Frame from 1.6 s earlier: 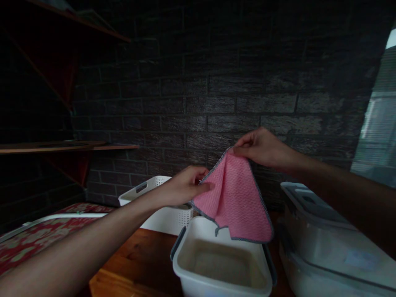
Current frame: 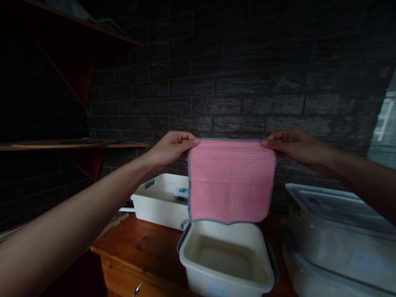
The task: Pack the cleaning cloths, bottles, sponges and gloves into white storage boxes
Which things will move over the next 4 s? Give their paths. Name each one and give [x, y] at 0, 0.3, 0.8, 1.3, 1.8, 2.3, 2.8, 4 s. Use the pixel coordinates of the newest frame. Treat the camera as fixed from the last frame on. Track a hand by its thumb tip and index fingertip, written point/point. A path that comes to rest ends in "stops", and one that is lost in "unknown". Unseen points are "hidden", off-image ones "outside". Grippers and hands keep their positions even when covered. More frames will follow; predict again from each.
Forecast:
pink cleaning cloth with gray trim: [231, 181] [231, 178] [233, 181] [235, 181] [232, 181] [226, 202] [237, 205] [230, 203]
left hand: [201, 141]/[199, 150] [200, 139]/[199, 146] [201, 142]/[200, 150] [202, 141]/[201, 149] [203, 144]/[199, 154] [200, 163]/[198, 170] [213, 183]/[213, 172] [201, 189]/[204, 182]
right hand: [260, 144]/[262, 151] [261, 142]/[264, 149] [263, 145]/[265, 153] [264, 144]/[266, 151] [263, 144]/[265, 156] [256, 177]/[256, 181] [264, 172]/[267, 179] [264, 193]/[260, 187]

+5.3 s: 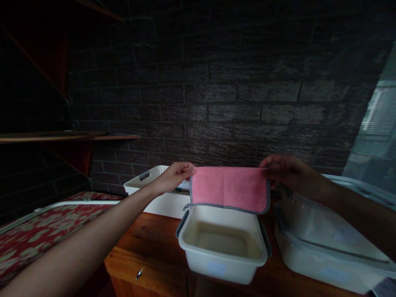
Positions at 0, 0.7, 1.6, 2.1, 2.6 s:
pink cleaning cloth with gray trim: [230, 188] [231, 205] [230, 210] [218, 190] [225, 192]
left hand: [199, 171]/[199, 175] [211, 186]/[210, 181] [233, 178]/[225, 187] [204, 153]/[202, 163] [199, 170]/[196, 179]
right hand: [261, 172]/[261, 171] [258, 186]/[247, 184] [231, 179]/[234, 184] [242, 208]/[251, 221] [259, 179]/[255, 187]

